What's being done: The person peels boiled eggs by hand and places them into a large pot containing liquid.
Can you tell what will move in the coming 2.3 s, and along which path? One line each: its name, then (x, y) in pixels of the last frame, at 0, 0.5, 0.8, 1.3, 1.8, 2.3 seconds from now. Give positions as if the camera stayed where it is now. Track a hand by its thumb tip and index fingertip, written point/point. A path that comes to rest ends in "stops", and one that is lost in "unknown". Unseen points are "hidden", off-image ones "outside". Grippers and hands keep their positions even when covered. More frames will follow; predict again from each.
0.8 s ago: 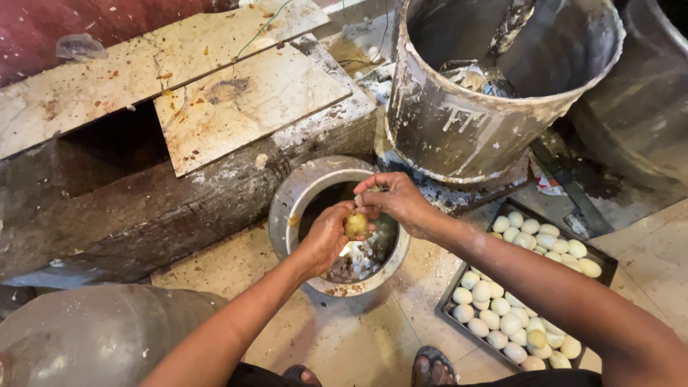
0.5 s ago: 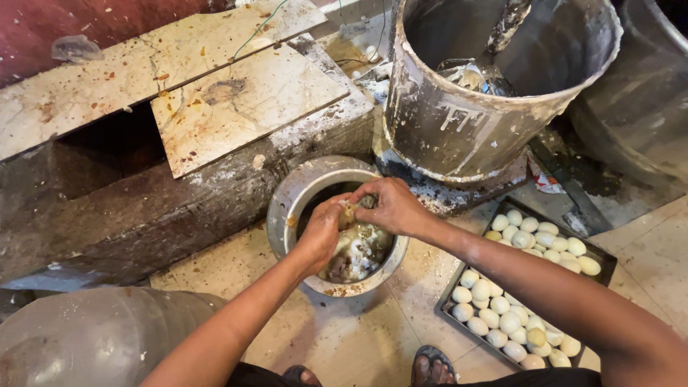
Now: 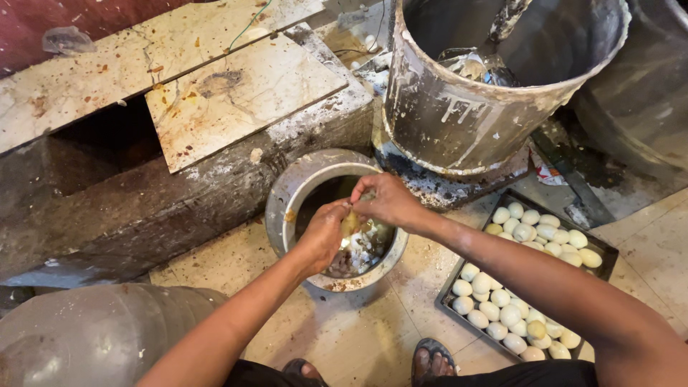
yellowish boiled egg: (350, 221) (336, 218) (338, 217) (342, 211) (332, 216) (398, 211)
left hand: (348, 207)/(363, 205) (314, 181)/(346, 195) (316, 183)/(352, 195) (319, 191)/(335, 188) (288, 183)/(331, 192) (339, 170)/(354, 177)
right hand: (355, 208)/(357, 204) (350, 205)/(346, 198) (342, 217)/(340, 206) (342, 215)/(348, 206) (356, 208)/(351, 200) (391, 174)/(385, 209)

